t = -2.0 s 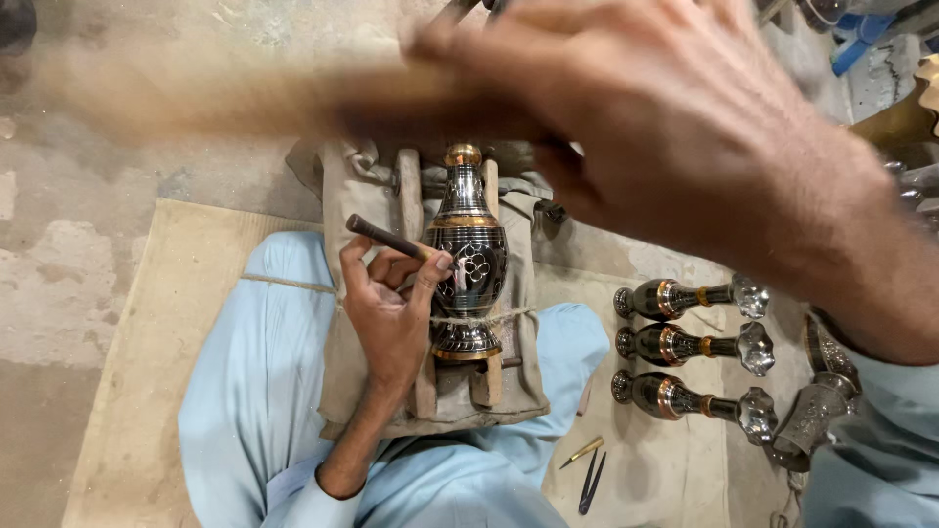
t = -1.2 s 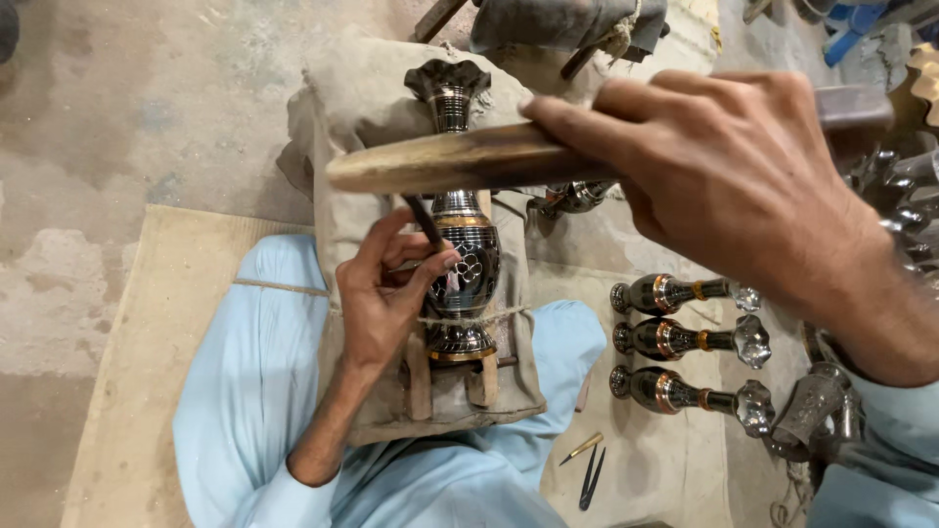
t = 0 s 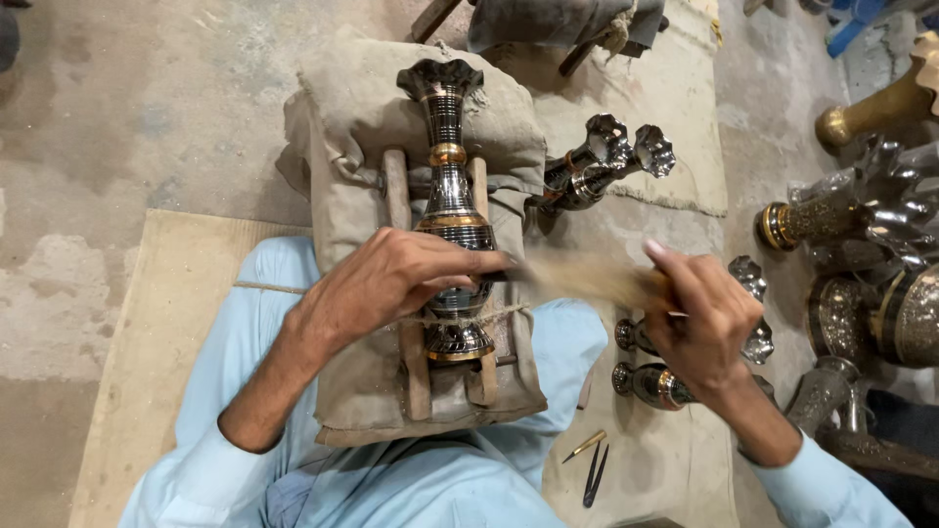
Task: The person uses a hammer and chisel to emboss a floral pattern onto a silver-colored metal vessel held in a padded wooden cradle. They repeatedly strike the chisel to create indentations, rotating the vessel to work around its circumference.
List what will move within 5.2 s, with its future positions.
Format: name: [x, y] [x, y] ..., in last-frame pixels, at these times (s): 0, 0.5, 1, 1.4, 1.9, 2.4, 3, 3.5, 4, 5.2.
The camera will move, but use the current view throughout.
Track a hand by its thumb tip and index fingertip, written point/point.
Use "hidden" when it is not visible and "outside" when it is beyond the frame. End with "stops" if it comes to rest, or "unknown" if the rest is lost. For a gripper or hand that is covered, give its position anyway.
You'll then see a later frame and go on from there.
flat wooden mallet stick: [624, 285] [595, 238] [590, 82] [580, 124] [567, 115] [598, 142] [581, 266] [605, 304] [600, 261] [525, 148]
dark metal chisel: [491, 265] [421, 217] [422, 223] [411, 220] [394, 227] [393, 231] [512, 270] [509, 289] [489, 255] [417, 238]
left hand: [464, 286]/[512, 259] [438, 254]/[414, 202] [435, 253]/[416, 202] [432, 255]/[402, 205] [423, 259]/[388, 213] [418, 248]/[388, 210] [474, 292]/[523, 263] [474, 299]/[525, 273] [454, 284]/[491, 250] [434, 265]/[408, 219]
right hand: [644, 284]/[652, 247] [640, 278]/[621, 212] [634, 157]/[610, 71] [590, 136]/[520, 71] [557, 127]/[495, 80] [600, 140]/[523, 90] [619, 309]/[620, 269] [633, 313]/[641, 282] [638, 300]/[642, 257] [592, 178]/[551, 109]

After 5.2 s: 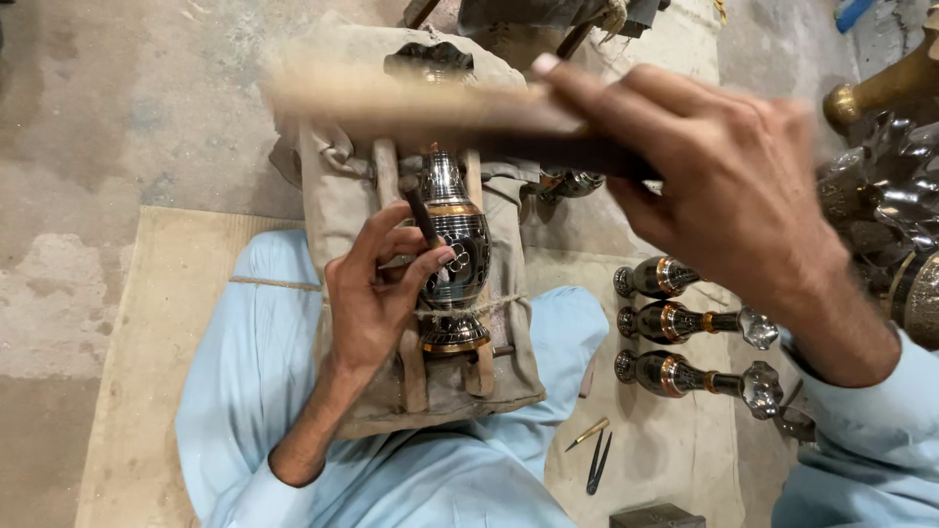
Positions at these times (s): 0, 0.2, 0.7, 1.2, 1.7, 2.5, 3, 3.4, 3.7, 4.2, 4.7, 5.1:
flat wooden mallet stick: [536, 129] [570, 163] [603, 181] [647, 249] [603, 241] [502, 104] [514, 116] [402, 143] [469, 160] [571, 226] [637, 280] [612, 286]
dark metal chisel: [425, 224] [443, 223] [478, 227] [504, 253] [443, 230] [384, 229] [376, 233] [365, 242] [382, 240] [491, 242] [497, 263] [495, 268]
left hand: [442, 251]/[416, 205] [452, 253]/[434, 201] [463, 263]/[470, 206] [467, 275]/[506, 233] [439, 257]/[445, 221] [417, 255]/[374, 214] [414, 254]/[368, 222] [409, 257]/[361, 229] [416, 261]/[374, 231] [462, 272]/[498, 228] [463, 281]/[507, 247] [433, 274]/[502, 248]
right hand: [605, 159]/[562, 86] [631, 187]/[595, 124] [656, 222]/[656, 152] [656, 268]/[664, 232] [638, 288]/[637, 233] [556, 124]/[498, 50] [447, 105]/[398, 76] [463, 136]/[383, 86] [537, 157]/[453, 91] [605, 276]/[608, 223] [596, 300]/[624, 275] [599, 300]/[628, 275]

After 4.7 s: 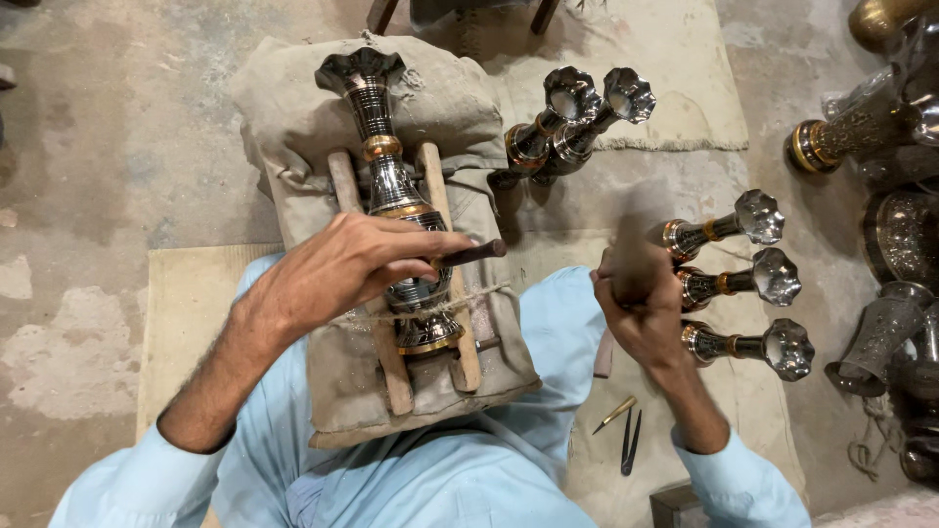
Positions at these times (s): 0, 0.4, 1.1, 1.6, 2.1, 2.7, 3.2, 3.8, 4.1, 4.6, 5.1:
flat wooden mallet stick: [635, 246] [611, 256] [552, 219] [463, 146] [459, 143] [490, 112] [530, 202] [589, 239] [550, 267] [648, 242] [644, 210]
dark metal chisel: [467, 257] [469, 261] [388, 240] [348, 247] [353, 242] [398, 235] [407, 247] [444, 255] [457, 264] [470, 251] [467, 252]
left hand: [436, 279]/[473, 239] [409, 277]/[470, 240] [406, 259]/[391, 208] [389, 264]/[338, 235] [388, 262]/[341, 228] [409, 266]/[387, 214] [405, 269]/[396, 218] [418, 283]/[443, 235] [417, 287]/[461, 253] [404, 278]/[471, 231] [422, 276]/[457, 238]
right hand: [597, 275]/[620, 244] [602, 274]/[626, 243] [616, 257]/[597, 201] [535, 161]/[491, 96] [477, 134]/[389, 89] [579, 200]/[560, 101] [596, 192]/[576, 153] [585, 263]/[591, 242] [585, 285]/[581, 262] [575, 276]/[590, 258] [573, 255]/[590, 235]

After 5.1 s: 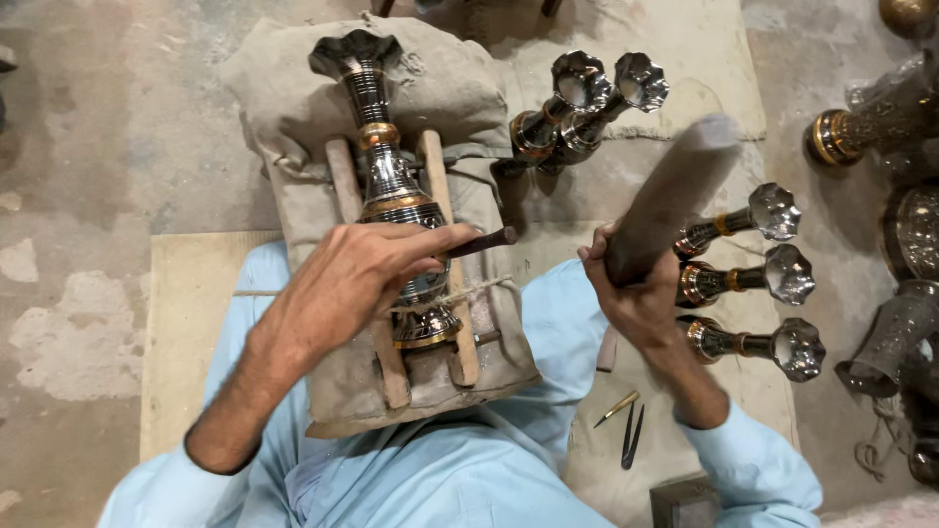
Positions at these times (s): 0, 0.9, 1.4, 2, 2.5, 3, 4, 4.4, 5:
flat wooden mallet stick: [668, 202] [551, 187] [454, 147] [504, 126] [538, 170] [564, 244] [645, 205] [549, 170] [518, 105]
dark metal chisel: [477, 245] [373, 236] [363, 239] [391, 231] [426, 227] [473, 247] [480, 232] [450, 214] [404, 216]
left hand: [430, 269]/[467, 230] [402, 257]/[357, 223] [396, 257]/[352, 225] [410, 260]/[378, 216] [421, 258]/[412, 204] [437, 280]/[469, 229] [436, 262]/[473, 209] [428, 250]/[439, 193] [416, 252]/[393, 202]
right hand: [590, 249]/[608, 229] [604, 192]/[549, 152] [544, 164]/[481, 90] [619, 181]/[581, 87] [612, 218]/[581, 144] [609, 288]/[611, 237] [601, 263]/[634, 222] [627, 214]/[612, 152] [616, 183]/[583, 89]

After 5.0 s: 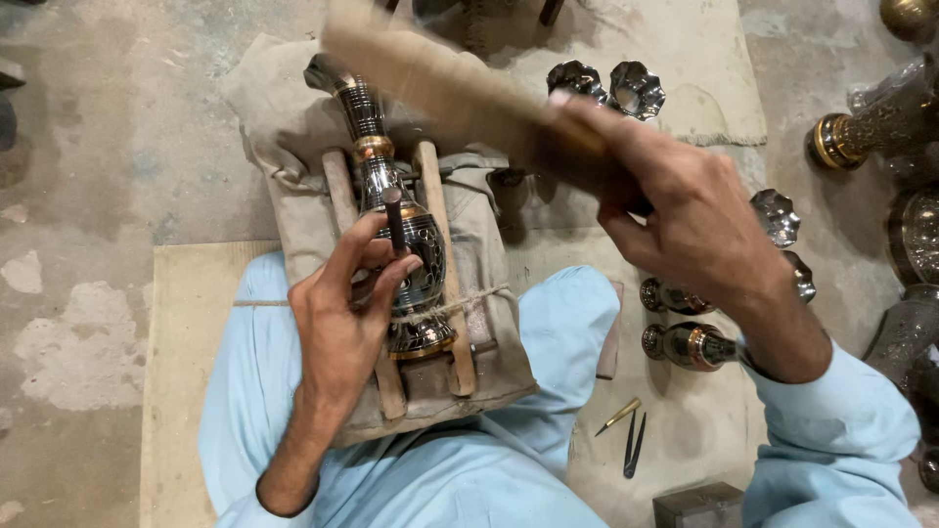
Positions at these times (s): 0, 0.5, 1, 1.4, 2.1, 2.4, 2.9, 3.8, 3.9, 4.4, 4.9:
flat wooden mallet stick: [506, 117] [503, 107] [477, 115] [537, 180] [575, 203] [545, 233] [561, 257] [559, 295] [641, 316] [620, 374] [511, 295]
dark metal chisel: [396, 227] [389, 236] [394, 227] [417, 227] [456, 234] [468, 250] [473, 266] [475, 295] [472, 300] [470, 313] [450, 240]
left hand: [409, 263]/[385, 214] [413, 260]/[375, 219] [412, 259]/[380, 213] [418, 264]/[402, 210] [432, 274]/[447, 218] [428, 283]/[460, 234] [405, 290]/[467, 247] [403, 293]/[474, 273] [416, 302]/[477, 279] [398, 299]/[476, 295] [425, 272]/[451, 214]
right hand: [608, 194]/[569, 102] [602, 177]/[574, 103] [592, 185]/[561, 92] [609, 192]/[558, 139] [597, 257]/[592, 204] [593, 275]/[595, 233] [583, 291]/[597, 264] [577, 311]/[585, 295] [583, 309]/[608, 295] [584, 313]/[614, 310] [548, 344]/[544, 295]

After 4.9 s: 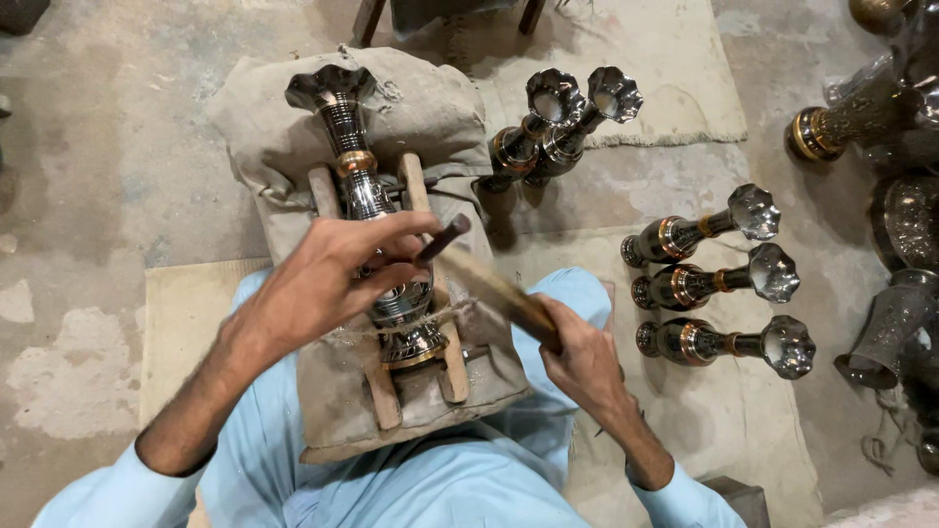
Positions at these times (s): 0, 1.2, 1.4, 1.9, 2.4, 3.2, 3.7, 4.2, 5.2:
flat wooden mallet stick: [506, 298] [544, 297] [532, 277] [573, 273] [553, 174] [440, 91] [493, 175] [511, 153] [493, 160]
dark metal chisel: [439, 243] [469, 265] [465, 246] [472, 253] [439, 222] [376, 225] [368, 234] [362, 239] [411, 218]
left hand: [417, 275]/[438, 218] [423, 282]/[469, 241] [434, 271]/[468, 227] [422, 270]/[466, 232] [416, 260]/[429, 200] [395, 258]/[365, 218] [398, 258]/[355, 221] [390, 259]/[352, 227] [398, 266]/[397, 208]
right hand: [547, 344]/[538, 295] [545, 337]/[561, 302] [532, 337]/[555, 285] [559, 313]/[581, 282] [571, 243]/[602, 175] [555, 166]/[512, 63] [566, 206]/[506, 147] [564, 148]/[492, 102] [577, 197]/[546, 136]

